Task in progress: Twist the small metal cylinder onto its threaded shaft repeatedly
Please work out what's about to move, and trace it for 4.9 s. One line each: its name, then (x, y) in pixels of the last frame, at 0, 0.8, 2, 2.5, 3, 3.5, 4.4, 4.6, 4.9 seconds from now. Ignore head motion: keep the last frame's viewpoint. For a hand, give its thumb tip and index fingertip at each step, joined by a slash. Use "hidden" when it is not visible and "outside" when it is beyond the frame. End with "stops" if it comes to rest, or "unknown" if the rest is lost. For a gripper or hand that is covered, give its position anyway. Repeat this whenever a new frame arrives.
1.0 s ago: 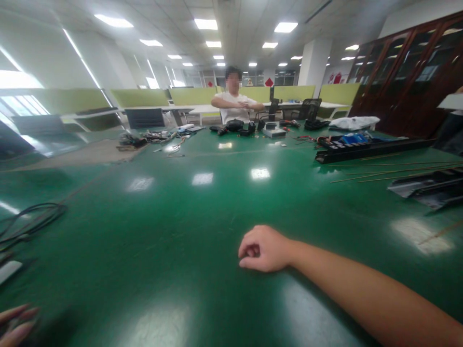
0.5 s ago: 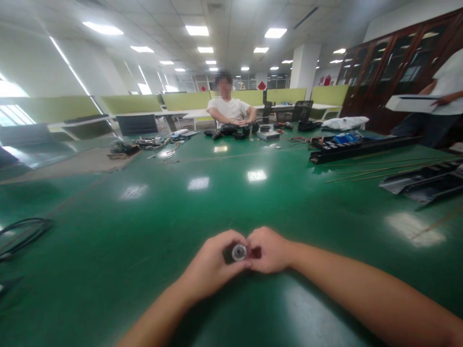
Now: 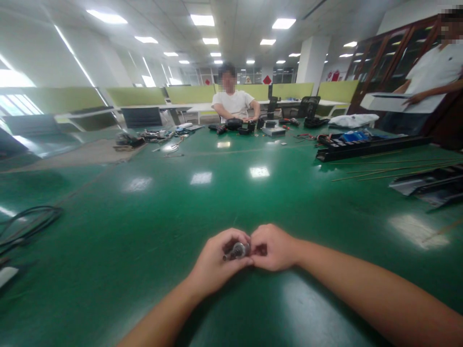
metal cylinder on threaded shaft: (239, 251) (240, 240) stops
left hand: (254, 260)/(248, 249) (248, 249)/(244, 236) (247, 251)/(242, 241) stops
right hand: (251, 262)/(256, 262) (249, 261)/(252, 257) (254, 248)/(247, 240) (253, 249)/(248, 243) stops

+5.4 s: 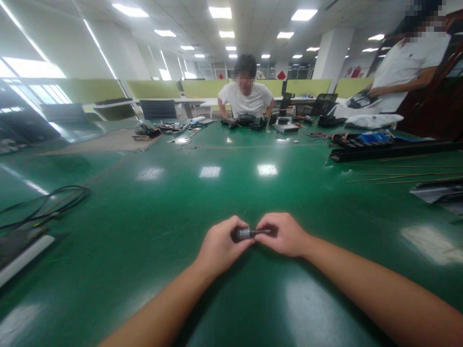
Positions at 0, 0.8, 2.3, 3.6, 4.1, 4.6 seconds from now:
metal cylinder on threaded shaft: (249, 232) (245, 231) (242, 227) (168, 234) hidden hidden
left hand: (252, 240)/(248, 232) (247, 237)/(244, 229) (243, 233)/(240, 225) (181, 237)/(173, 228) unknown
right hand: (258, 238)/(259, 234) (259, 234)/(260, 231) (262, 230)/(263, 228) (258, 238)/(265, 241) stops

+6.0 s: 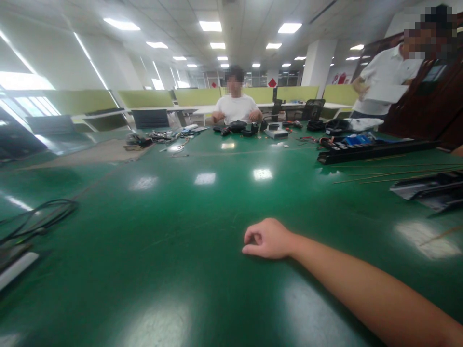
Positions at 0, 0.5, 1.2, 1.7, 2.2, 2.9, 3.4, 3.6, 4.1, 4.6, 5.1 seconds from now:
metal cylinder on threaded shaft: hidden hidden (228, 230) (238, 241) (235, 244) (239, 238) (240, 224) (239, 225) (242, 231) stops
right hand: (244, 252)/(248, 246) (244, 252)/(248, 246) (246, 251)/(247, 243) (249, 248)/(250, 244) (249, 248)/(249, 241) (249, 248)/(252, 245) (249, 246)/(246, 239) (249, 237)/(246, 228) (252, 237)/(247, 225) (251, 236)/(247, 231) (252, 237)/(248, 231)

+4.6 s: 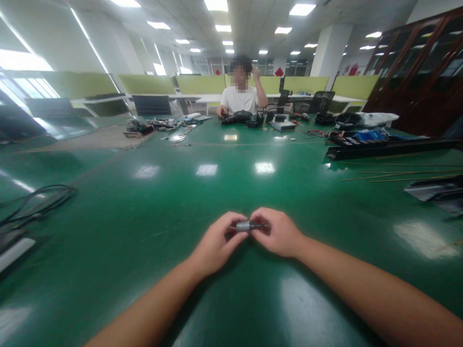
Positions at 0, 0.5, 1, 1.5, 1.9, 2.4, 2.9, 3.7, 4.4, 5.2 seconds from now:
metal cylinder on threaded shaft: (246, 227) (247, 226) (246, 227) (247, 227) (246, 227) (245, 225) (244, 223) (242, 223) (240, 220) (237, 217)
left hand: (245, 232)/(248, 224) (246, 233)/(248, 224) (246, 233)/(249, 225) (246, 234)/(249, 225) (246, 234)/(248, 225) (244, 232)/(247, 224) (243, 231)/(245, 222) (242, 229)/(243, 219) (239, 226)/(240, 216) (237, 224)/(237, 214)
right hand: (256, 232)/(251, 226) (256, 233)/(252, 226) (255, 233)/(253, 230) (255, 233)/(253, 231) (255, 232)/(253, 232) (254, 231)/(254, 230) (254, 228)/(254, 227) (255, 227)/(256, 226) (257, 224)/(257, 223) (258, 221)/(258, 220)

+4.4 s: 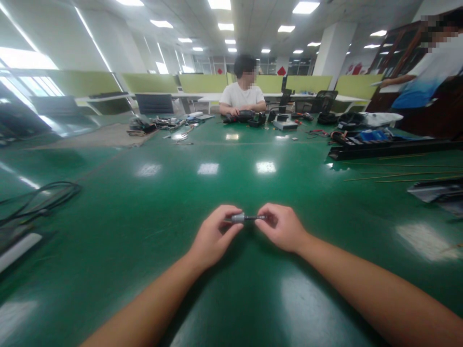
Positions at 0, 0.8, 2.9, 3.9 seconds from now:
left hand: (240, 225)/(242, 215) (238, 222)/(239, 213) (195, 291)/(209, 279) unknown
right hand: (258, 222)/(258, 221) (259, 219)/(260, 219) (249, 240)/(249, 234) (249, 244)/(247, 241)

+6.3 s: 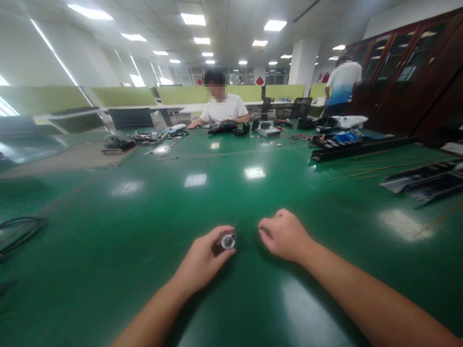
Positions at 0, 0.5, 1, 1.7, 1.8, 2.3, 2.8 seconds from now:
metal cylinder on threaded shaft: (228, 241) (234, 243) (238, 241) stops
left hand: (233, 248)/(235, 232) (237, 251)/(238, 242) (235, 249)/(239, 231) (238, 248)/(239, 239) (238, 249)/(240, 238) (236, 246)/(236, 233) (238, 249)/(239, 236)
right hand: (263, 229)/(261, 230) (262, 228)/(259, 226) (252, 247)/(246, 228) (249, 251)/(243, 233) (248, 253)/(242, 237) (250, 248)/(248, 244) (250, 247)/(248, 243)

